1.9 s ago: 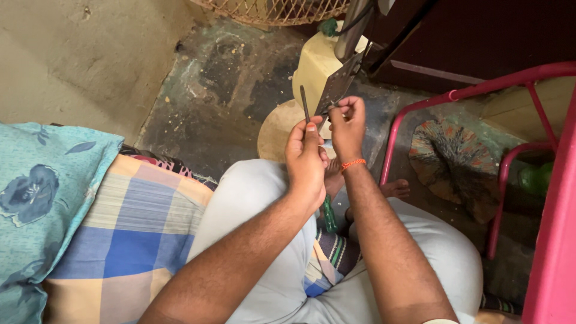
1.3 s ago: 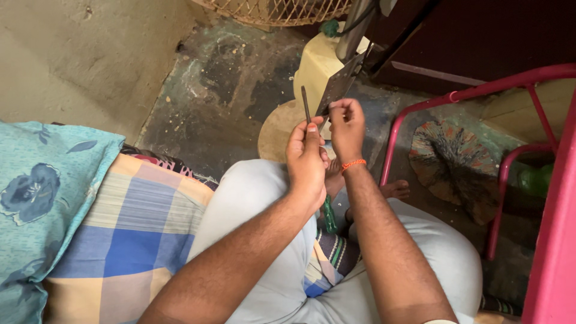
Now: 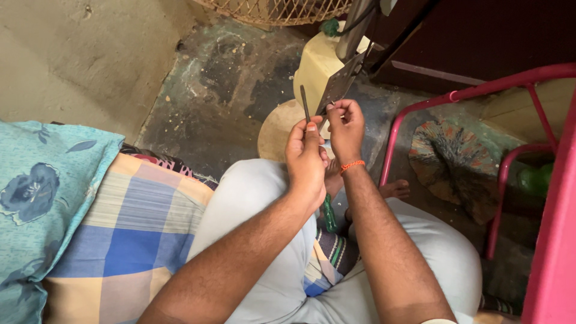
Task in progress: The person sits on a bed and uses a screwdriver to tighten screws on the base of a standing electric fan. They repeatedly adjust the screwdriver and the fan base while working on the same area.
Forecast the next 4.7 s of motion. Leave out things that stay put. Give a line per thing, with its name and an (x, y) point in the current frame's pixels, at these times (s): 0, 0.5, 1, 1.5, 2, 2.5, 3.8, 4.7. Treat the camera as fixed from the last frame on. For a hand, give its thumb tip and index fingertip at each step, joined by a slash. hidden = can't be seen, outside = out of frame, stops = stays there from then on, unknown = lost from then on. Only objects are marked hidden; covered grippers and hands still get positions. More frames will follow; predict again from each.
long screwdriver with yellow shaft and green handle: (317, 159) (317, 157) (315, 166) (313, 162) (311, 166) (325, 183) (335, 176) (340, 182)
thin metal screw: (331, 103) (335, 104) (334, 103) (337, 110) (397, 175) hidden hidden hidden
left hand: (312, 127)/(320, 121) (311, 126)/(318, 120) (310, 132)/(316, 127) (309, 129)/(314, 124) (307, 129)/(314, 125) (322, 145)/(330, 139) (331, 137)/(338, 132) (336, 141)/(343, 136)
right hand: (330, 106)/(334, 107) (339, 108)/(341, 111) (344, 120)/(342, 117) (344, 118)/(343, 122) (414, 202)/(412, 191) outside outside outside

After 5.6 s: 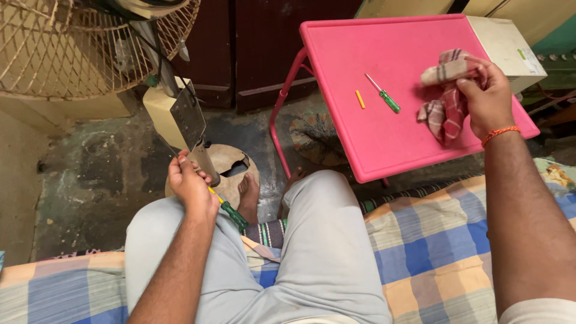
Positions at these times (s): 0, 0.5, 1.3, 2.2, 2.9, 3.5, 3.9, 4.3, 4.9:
long screwdriver with yellow shaft and green handle: (205, 184) (204, 184) (204, 183) (207, 181) (203, 164) (197, 159) (183, 170) (197, 157) (187, 167)
thin metal screw: hidden (402, 87) hidden hidden (225, 138) (212, 140) (225, 132) (216, 137) hidden
left hand: (182, 157)/(186, 152) (182, 159)/(186, 153) (181, 158)/(186, 152) (209, 152)/(198, 141) (212, 140)/(214, 138) (204, 140)/(205, 141) (174, 138)/(177, 147) (210, 139)/(204, 127) (161, 141)/(171, 141)
right hand: (461, 81)/(466, 62) (444, 79)/(453, 70) (421, 75)/(423, 68) (308, 115)/(304, 105) (223, 136)/(221, 134) (217, 137)/(218, 139) (229, 131)/(228, 129) (223, 137)/(221, 135) (207, 195)/(204, 178)

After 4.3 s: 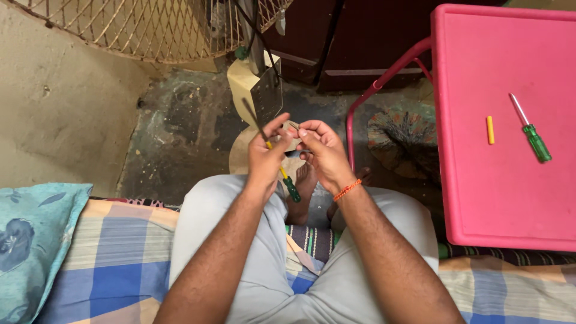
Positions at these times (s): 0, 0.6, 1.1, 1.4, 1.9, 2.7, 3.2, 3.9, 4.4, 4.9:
long screwdriver with yellow shaft and green handle: (271, 148) (258, 154) (300, 144) (315, 128) stops
left hand: (290, 133)/(286, 116) (240, 121)/(249, 124) (255, 114)/(266, 114) (279, 96)/(294, 101) (276, 100)/(292, 102) (276, 98)/(287, 104) (275, 99)/(288, 103) stops
right hand: (304, 133)/(302, 129) (270, 188)/(270, 169) (329, 163)/(329, 169) (333, 152)/(338, 158) (328, 150)/(337, 141) (345, 145)/(337, 144) (342, 152)/(344, 156) (356, 149)/(354, 160) (352, 150)/(350, 167) (351, 152)/(351, 158)

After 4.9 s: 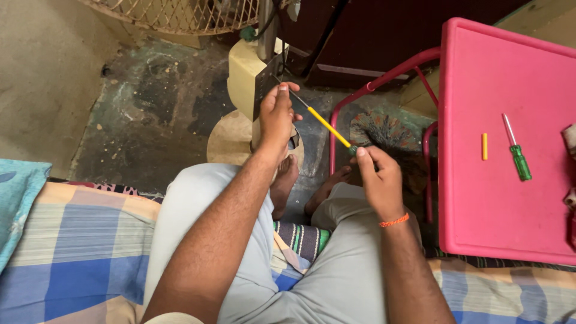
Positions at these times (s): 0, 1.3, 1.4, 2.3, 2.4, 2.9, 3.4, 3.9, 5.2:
long screwdriver with yellow shaft and green handle: (325, 123) (322, 126) (322, 127) (330, 123) (328, 124) (329, 124) (328, 127) (330, 123) (290, 151)
left hand: (283, 86)/(298, 90) (282, 83)/(294, 90) (282, 83)/(294, 89) (279, 82)/(295, 81) (281, 81)/(295, 78) (313, 97)/(316, 116) (318, 103)/(314, 125) (318, 106)/(313, 126) (279, 124)/(288, 132)
right hand: (359, 152)/(358, 158) (349, 158)/(347, 160) (351, 155)/(343, 158) (360, 157)/(365, 150) (357, 157)/(360, 152) (359, 156)/(363, 148) (353, 159)/(357, 152) (356, 156)/(362, 154) (344, 118)/(341, 120)

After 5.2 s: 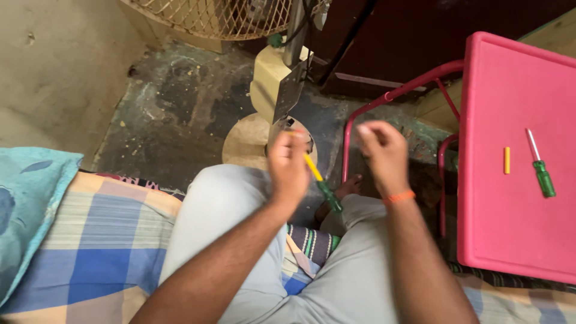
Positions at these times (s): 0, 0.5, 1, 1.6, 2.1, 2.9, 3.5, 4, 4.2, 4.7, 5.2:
long screwdriver with yellow shaft and green handle: (308, 160) (269, 127) (277, 135) (279, 135) (294, 129) (330, 148) (329, 147) (336, 144) (338, 140) (334, 142) (331, 143)
left hand: (299, 134)/(307, 142) (253, 107)/(267, 117) (261, 109)/(274, 120) (266, 111)/(278, 120) (290, 111)/(297, 128) (329, 126)/(328, 142) (330, 126)/(328, 142) (329, 121)/(328, 137) (326, 121)/(331, 128) stops
right hand: (362, 130)/(359, 132) (294, 84)/(292, 89) (290, 84)/(291, 86) (290, 82)/(292, 83) (310, 118)/(312, 119) (343, 183)/(335, 184) (345, 182)/(333, 185) (357, 170)/(352, 166) (356, 173)/(360, 162) (349, 172)/(346, 171) (349, 175)/(342, 176)

